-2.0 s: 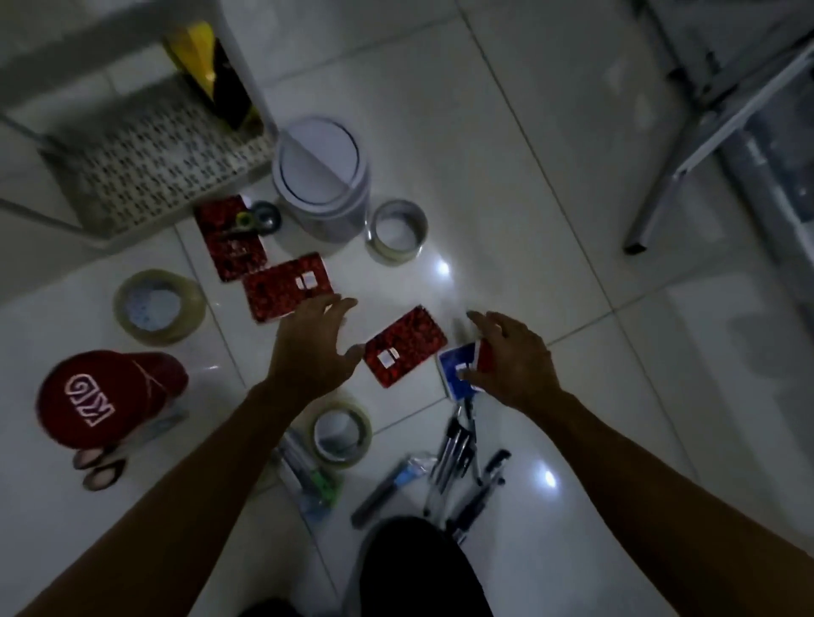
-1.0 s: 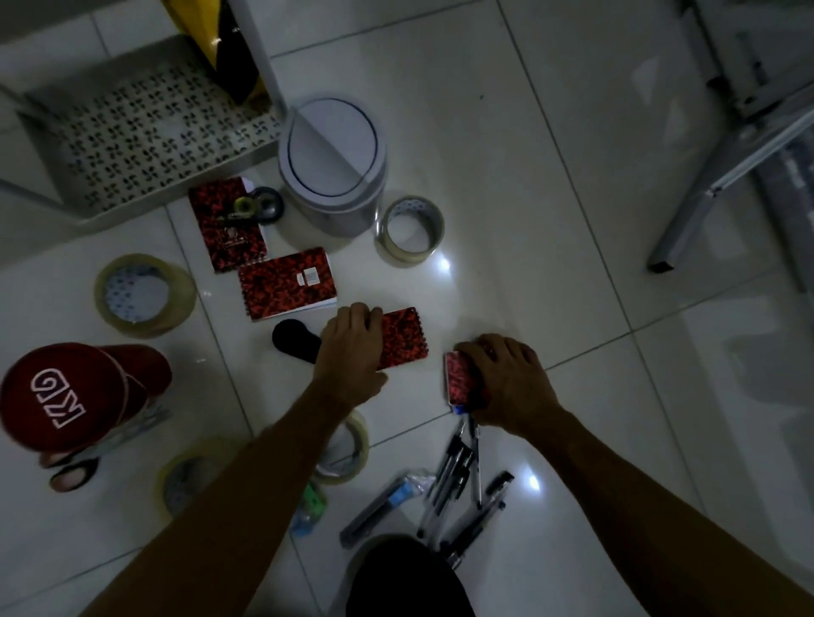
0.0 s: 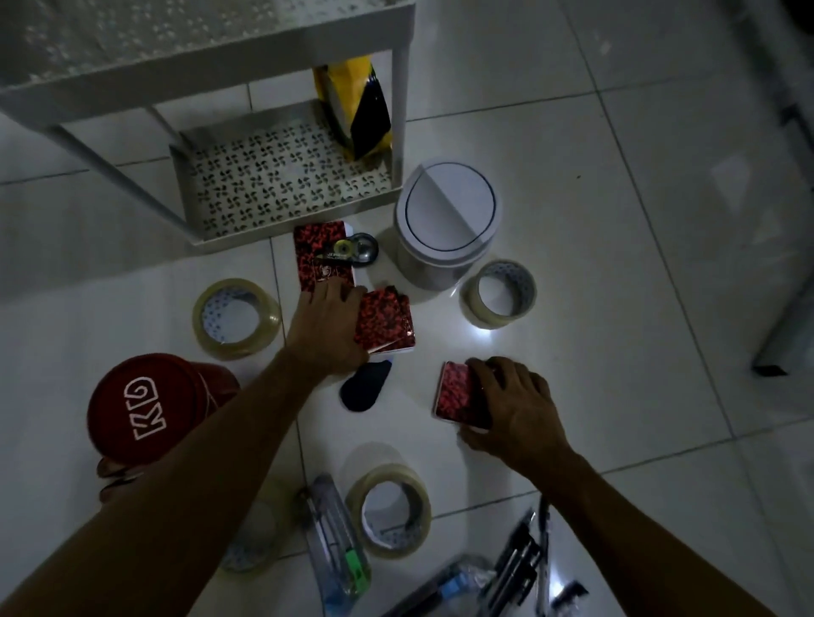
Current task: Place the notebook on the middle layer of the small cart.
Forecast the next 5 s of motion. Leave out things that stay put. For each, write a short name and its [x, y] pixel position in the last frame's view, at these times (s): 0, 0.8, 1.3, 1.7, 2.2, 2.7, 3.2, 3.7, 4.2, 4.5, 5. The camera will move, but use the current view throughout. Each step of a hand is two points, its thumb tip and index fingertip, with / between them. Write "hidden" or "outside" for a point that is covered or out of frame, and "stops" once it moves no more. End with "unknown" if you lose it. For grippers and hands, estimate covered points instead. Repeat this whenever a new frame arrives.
red patterned spiral notebook: [374, 318] [356, 366] [245, 315] hidden hidden hidden hidden hidden hidden hidden hidden
red patterned spiral notebook: [384, 333] [361, 374] [258, 331] hidden hidden hidden hidden hidden hidden hidden hidden
stack of red and blue notebooks: [464, 394] [460, 410] [403, 326] outside hidden hidden hidden hidden hidden hidden hidden
left hand: [371, 355]/[361, 288] [370, 392]/[341, 353] [271, 331]/[241, 266] unknown
right hand: [463, 446]/[476, 371] [445, 417]/[473, 377] [375, 390]/[417, 252] unknown

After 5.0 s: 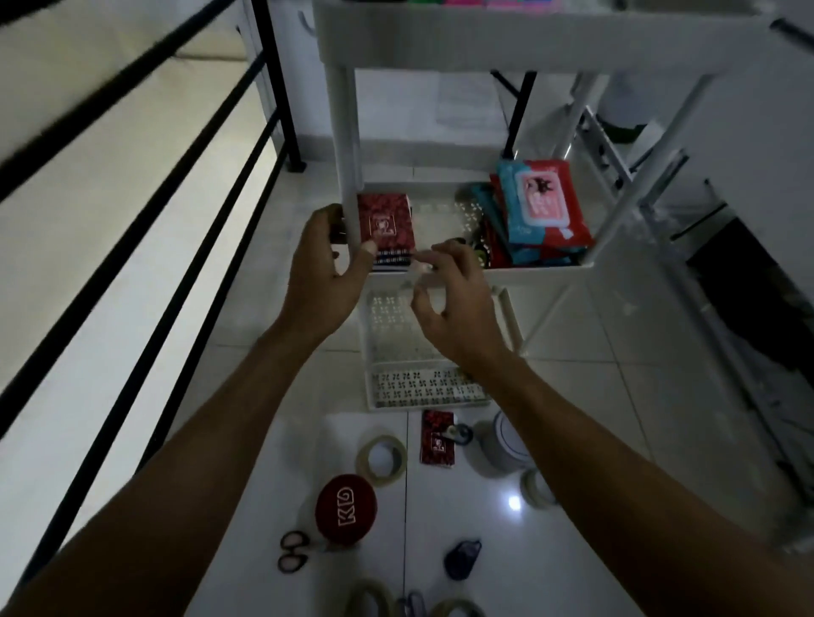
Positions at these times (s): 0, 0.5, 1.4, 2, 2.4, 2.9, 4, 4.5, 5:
red patterned spiral notebook: [438, 438] [438, 438] [431, 456] [416, 440] [408, 357] [439, 233] [385, 214] stops
left hand: [368, 242]/[350, 215] [388, 457]/[374, 431] [396, 482]/[388, 461] [384, 459]/[378, 423] [369, 361]/[348, 311] [362, 141]/[358, 134] [360, 171]/[366, 172] [369, 387]/[351, 355] [455, 560]/[451, 535]
right hand: [418, 287]/[422, 254] [448, 445]/[460, 426] [411, 479]/[442, 472] [417, 469]/[421, 480] [427, 401]/[424, 387] [433, 277]/[458, 239] [386, 250]/[386, 234] [445, 386]/[454, 346] [499, 578]/[497, 535]

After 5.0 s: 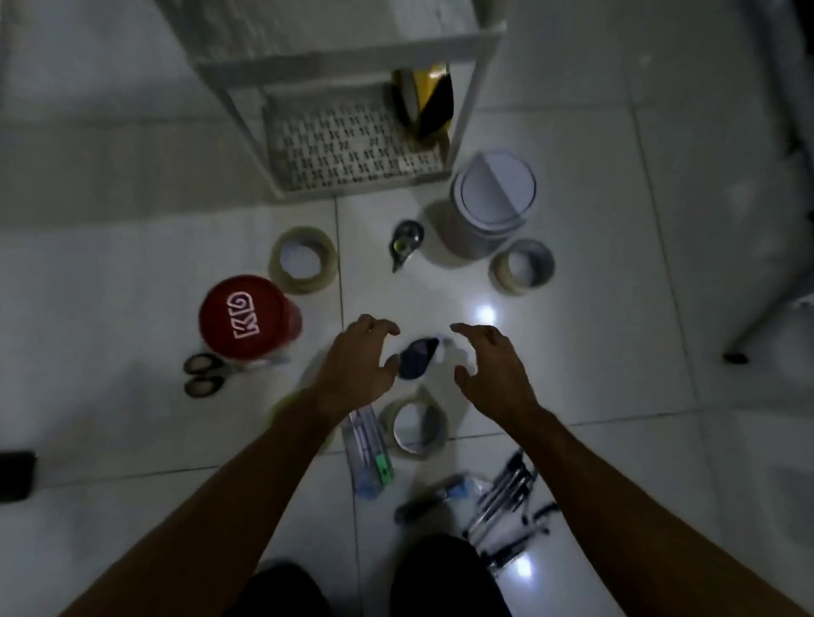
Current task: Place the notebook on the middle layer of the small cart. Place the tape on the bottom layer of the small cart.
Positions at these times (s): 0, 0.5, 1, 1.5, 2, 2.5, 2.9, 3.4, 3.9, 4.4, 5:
clear and yellow correction tape: [406, 243] [406, 237] [403, 258] [325, 199] hidden hidden hidden hidden hidden hidden hidden
dark blue correction tape: [417, 357] [408, 356] [429, 334] [413, 241] hidden hidden hidden hidden hidden hidden hidden
left hand: [398, 359]/[394, 334] [416, 277]/[409, 240] [398, 282]/[390, 255] [321, 244]/[320, 181] unknown
right hand: [457, 372]/[454, 327] [400, 384]/[398, 337] [411, 348]/[422, 327] [376, 277]/[400, 214] unknown

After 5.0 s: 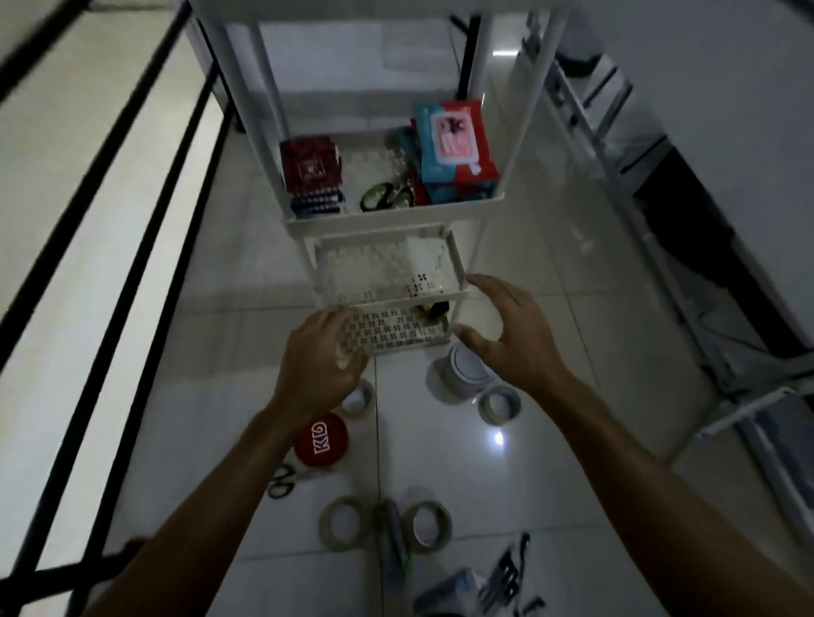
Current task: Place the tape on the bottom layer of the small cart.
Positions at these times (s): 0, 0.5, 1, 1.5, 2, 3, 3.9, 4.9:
roll of clear packing tape: [357, 397] [357, 397] [356, 395] [383, 395] [355, 265] [336, 251] stops
roll of clear packing tape: [426, 525] [426, 525] [429, 525] [433, 442] [415, 285] [384, 251] stops
roll of clear packing tape: [499, 405] [499, 405] [499, 405] [499, 405] [499, 405] [499, 405] [499, 405] [477, 424]
left hand: [370, 349]/[360, 312] [385, 455]/[380, 433] [375, 432]/[367, 414] [391, 416]/[399, 404] [358, 296]/[374, 273] [356, 284]/[360, 253] [432, 410]/[429, 384] [389, 544]/[375, 487]
right hand: [458, 326]/[471, 276] [453, 481]/[460, 443] [445, 517]/[442, 501] [451, 435]/[445, 427] [432, 280]/[433, 274] [387, 266]/[398, 245] [458, 407]/[466, 384] [460, 448]/[468, 405]

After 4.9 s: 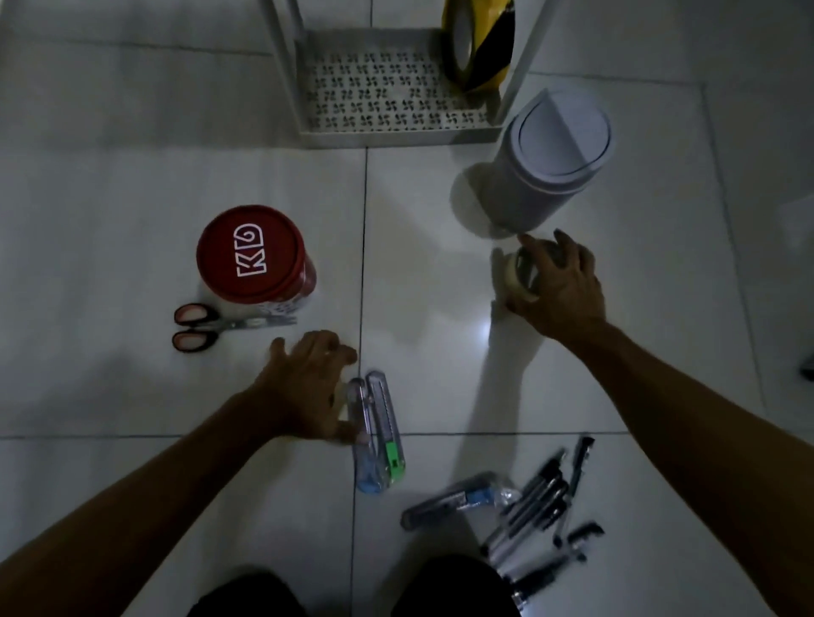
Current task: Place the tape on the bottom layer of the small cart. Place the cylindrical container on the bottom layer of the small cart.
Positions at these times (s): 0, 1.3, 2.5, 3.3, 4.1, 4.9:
roll of clear packing tape: [534, 270] outside outside stops
roll of clear packing tape: [312, 388] outside outside outside stops
red-lidded KD cup: [256, 257] [256, 257] [256, 257] [256, 257] [256, 257] [310, 212]
left hand: [369, 439]/[353, 351] outside outside outside [313, 315]/[267, 198] [336, 248]/[310, 158]
right hand: [501, 304]/[525, 236] outside outside outside [421, 302]/[437, 231] [499, 186]/[549, 84]

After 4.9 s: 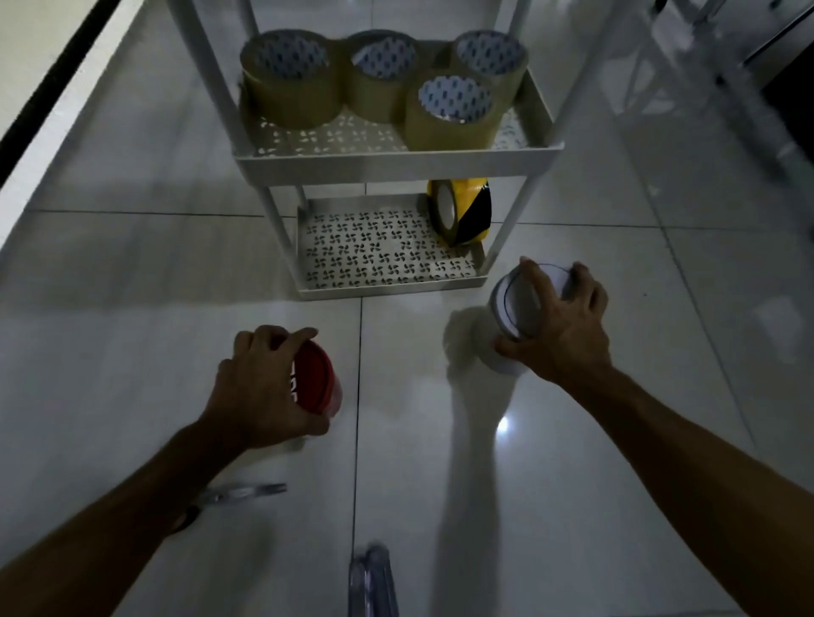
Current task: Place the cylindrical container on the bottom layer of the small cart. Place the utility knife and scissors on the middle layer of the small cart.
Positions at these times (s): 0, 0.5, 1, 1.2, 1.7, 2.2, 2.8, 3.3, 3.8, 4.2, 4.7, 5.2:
red-lidded KD cup: [305, 382] [360, 244] [348, 237] [343, 234] [333, 228] stops
small grey cylindrical swing-lid bin: [525, 315] [490, 317] [491, 314] [490, 314] [485, 309] [435, 274] [402, 217] [397, 223] [406, 230] stops
pair of green and blue utility knives: [373, 583] [373, 583] [373, 583] [373, 583] [373, 583] [373, 583] [373, 583] [373, 583] [373, 583] [373, 583] [375, 558] [392, 516]
left hand: [331, 429]/[308, 330] [395, 274]/[360, 190] unknown
right hand: [492, 348]/[529, 260] [458, 358]/[489, 268] [457, 360]/[484, 270] [457, 358]/[485, 269] [453, 357]/[477, 265] [409, 327]/[433, 225] [382, 231]/[414, 166] [372, 252]/[397, 164] [346, 438]/[380, 350] [362, 598]/[401, 499] outside/[383, 603] [373, 604]/[393, 580]

